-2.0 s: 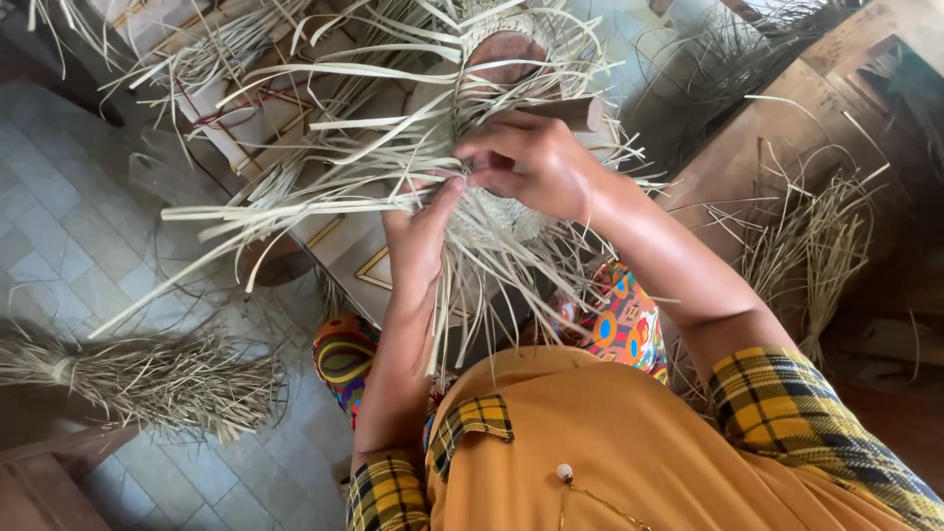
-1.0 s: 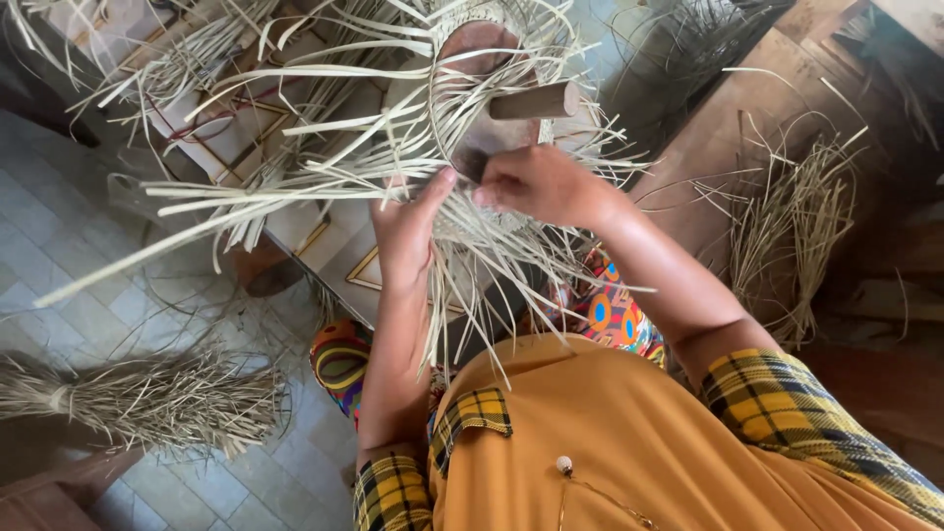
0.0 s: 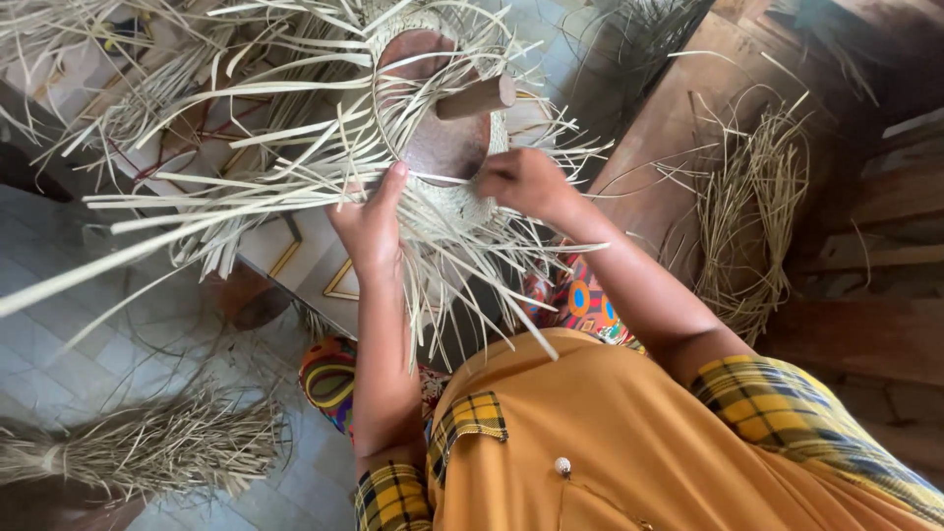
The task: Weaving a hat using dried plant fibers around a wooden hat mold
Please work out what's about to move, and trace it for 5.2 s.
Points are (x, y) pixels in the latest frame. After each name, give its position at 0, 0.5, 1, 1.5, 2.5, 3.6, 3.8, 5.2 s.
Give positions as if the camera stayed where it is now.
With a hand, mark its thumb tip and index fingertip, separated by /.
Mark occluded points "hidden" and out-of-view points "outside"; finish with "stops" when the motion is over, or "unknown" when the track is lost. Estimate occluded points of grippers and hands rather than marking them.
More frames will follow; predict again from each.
partly woven straw hat: (428, 150) (431, 161) (422, 163) (423, 165) (427, 165) (422, 172) (428, 165) (439, 159)
left hand: (411, 171)/(359, 158) (417, 173)/(360, 155) (409, 184)/(397, 186) (397, 197)/(376, 180) (348, 151)/(337, 140) (342, 187)/(346, 177) (217, 170)/(149, 213) (375, 239)/(398, 216)
right hand: (483, 187)/(490, 195) (598, 144)/(588, 140) (396, 185)/(386, 186) (369, 122)/(369, 148) (385, 188)/(379, 183) (383, 182)/(377, 176) (381, 180)/(381, 177) (381, 306)/(373, 313)

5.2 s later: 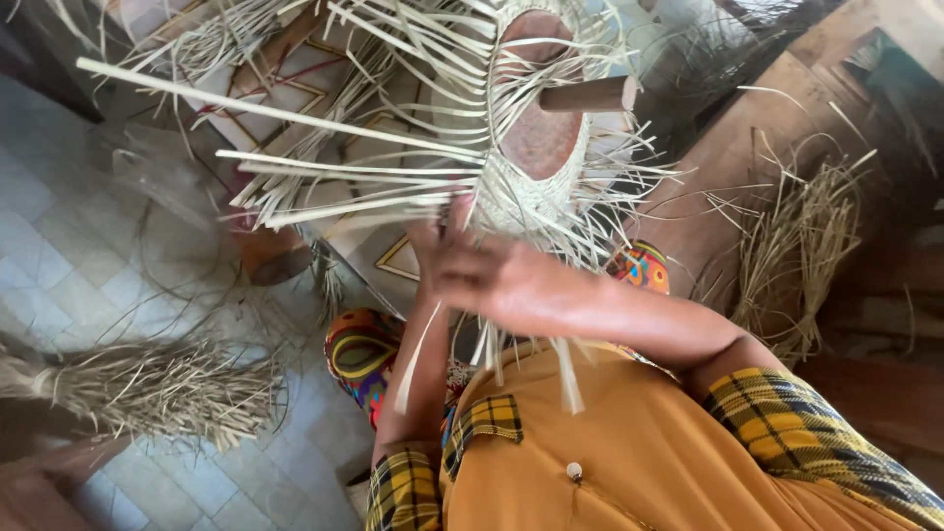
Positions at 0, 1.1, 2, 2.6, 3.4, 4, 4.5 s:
left hand: (427, 220)/(452, 202) (467, 222)/(464, 212) (471, 241)/(469, 240) (462, 220)/(459, 206) (471, 221)/(471, 214) (465, 227)/(463, 215) (471, 234)/(467, 219)
right hand: (449, 287)/(441, 292) (497, 143)/(494, 148) (491, 132)/(501, 143) (582, 123)/(611, 86) (524, 145)/(505, 146) (515, 171)/(495, 167) (503, 204)/(481, 201)

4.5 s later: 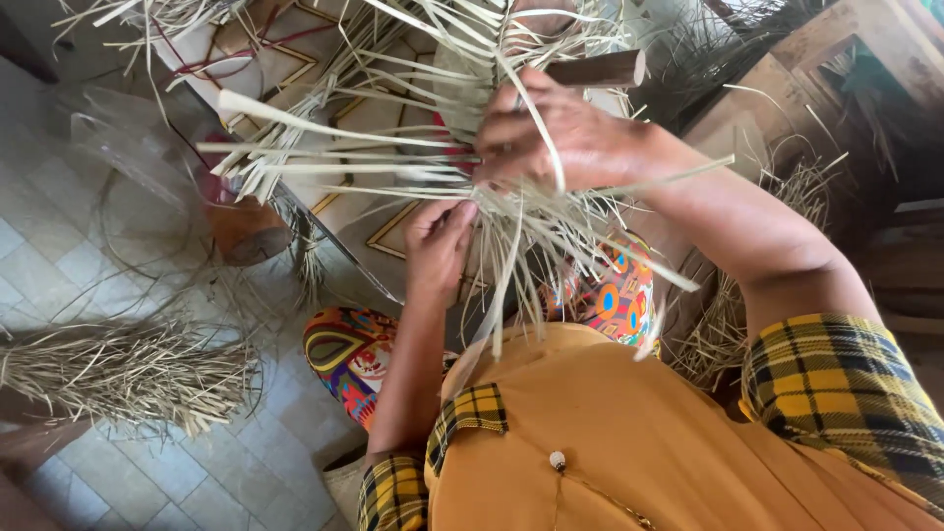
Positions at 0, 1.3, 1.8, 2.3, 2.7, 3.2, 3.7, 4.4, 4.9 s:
left hand: (467, 213)/(464, 196) (447, 217)/(451, 211) (472, 207)/(473, 213) (460, 205)/(460, 193) (464, 215)/(452, 197) (466, 209)/(462, 199) (469, 209)/(458, 207) (463, 209)/(456, 199) (463, 207)/(460, 200)
right hand: (506, 180)/(484, 175) (482, 179)/(458, 196) (480, 194)/(470, 205) (520, 139)/(497, 139) (513, 142)/(500, 132) (479, 214)/(474, 205) (452, 210)/(449, 205) (468, 210)/(461, 198) (484, 207)/(467, 199)

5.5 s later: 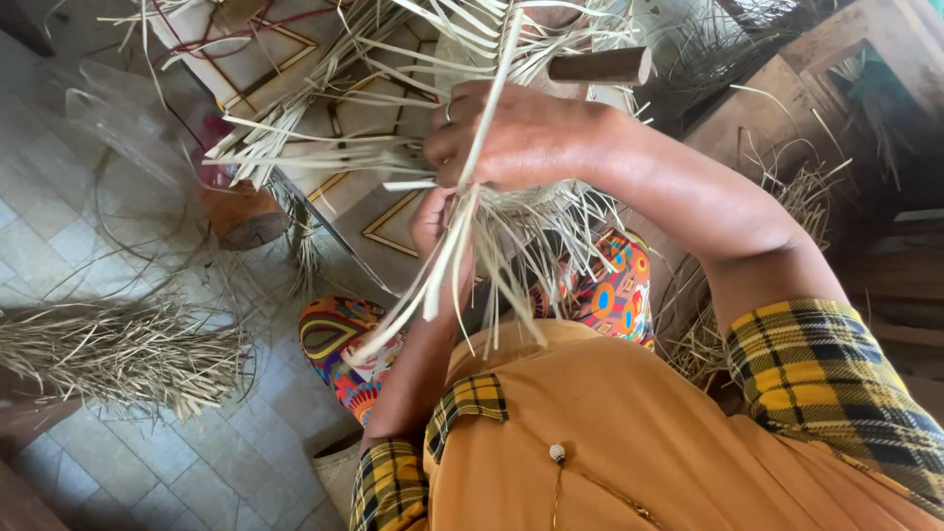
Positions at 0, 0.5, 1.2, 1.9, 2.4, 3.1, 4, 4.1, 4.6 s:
left hand: (479, 200)/(472, 181) (472, 192)/(466, 180) (471, 188)/(469, 175) (478, 184)/(475, 166) (481, 185)/(475, 170) (481, 185)/(480, 176) (478, 172)/(472, 154) (481, 177)/(472, 157) (488, 170)/(483, 153)
right hand: (468, 179)/(469, 176) (468, 175)/(463, 159) (490, 177)/(491, 171) (487, 179)/(480, 172) (498, 171)/(493, 155) (478, 167)/(460, 163) (491, 144)/(499, 129) (498, 160)/(494, 147) (487, 143)/(489, 134)

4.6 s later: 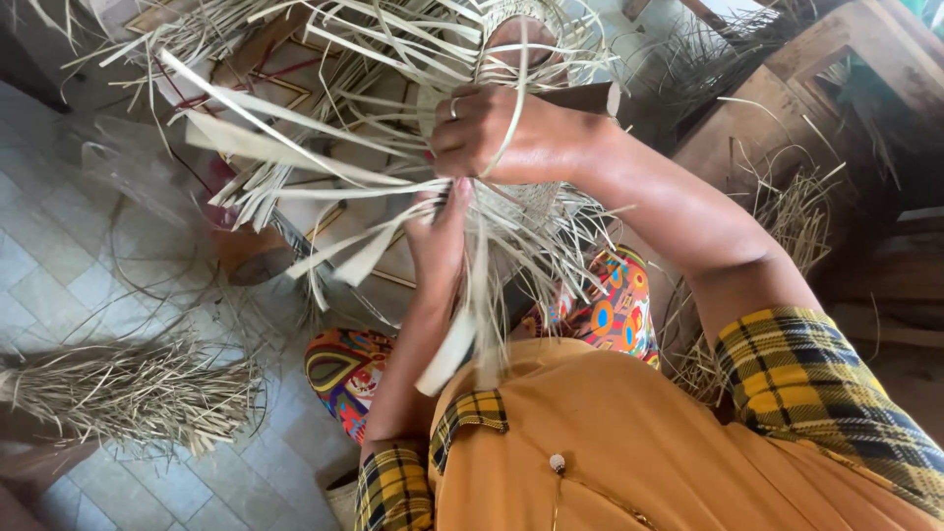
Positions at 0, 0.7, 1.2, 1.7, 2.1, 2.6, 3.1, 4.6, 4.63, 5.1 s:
left hand: (465, 192)/(460, 177) (468, 186)/(461, 171) (452, 188)/(437, 156) (461, 180)/(455, 168) (458, 176)/(448, 154) (465, 175)/(446, 144) (453, 169)/(447, 154) (468, 155)/(452, 135) (470, 155)/(451, 130) (460, 155)/(443, 134)
right hand: (455, 169)/(456, 161) (445, 175)/(457, 160) (477, 172)/(475, 174) (473, 155)/(481, 148) (477, 163)/(485, 153) (472, 153)/(455, 160) (478, 152)/(484, 146) (492, 127)/(480, 117) (484, 123)/(466, 109) (434, 75)/(399, 62)

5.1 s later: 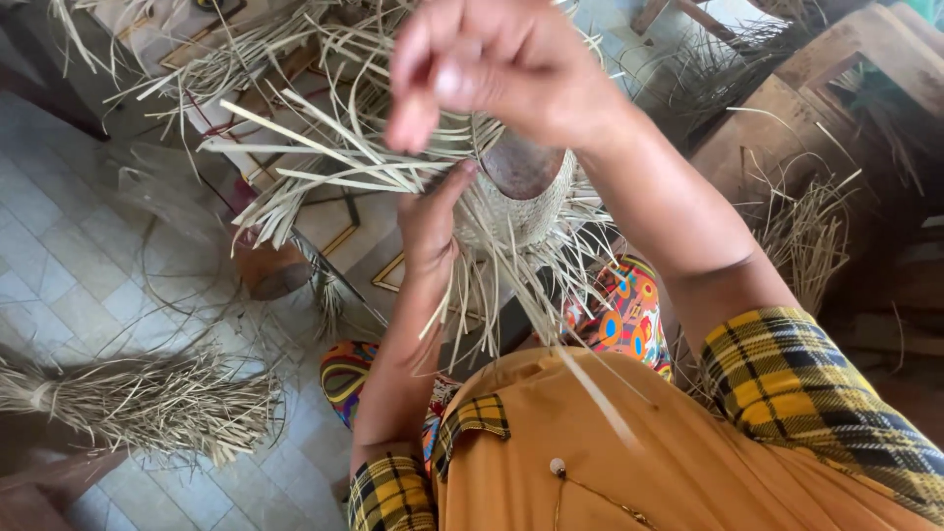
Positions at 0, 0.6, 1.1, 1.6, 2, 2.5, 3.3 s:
left hand: (464, 173)/(449, 153) (488, 172)/(460, 157) (484, 167)/(466, 163) (470, 174)/(451, 159) (458, 176)/(443, 169) (455, 246)/(448, 228) (430, 299)/(429, 291)
right hand: (427, 104)/(395, 93) (511, 307)/(522, 294) (482, 162)/(483, 161) (453, 232)/(444, 235) (413, 317)/(419, 327) (421, 313)/(424, 318) (469, 140)/(479, 154)

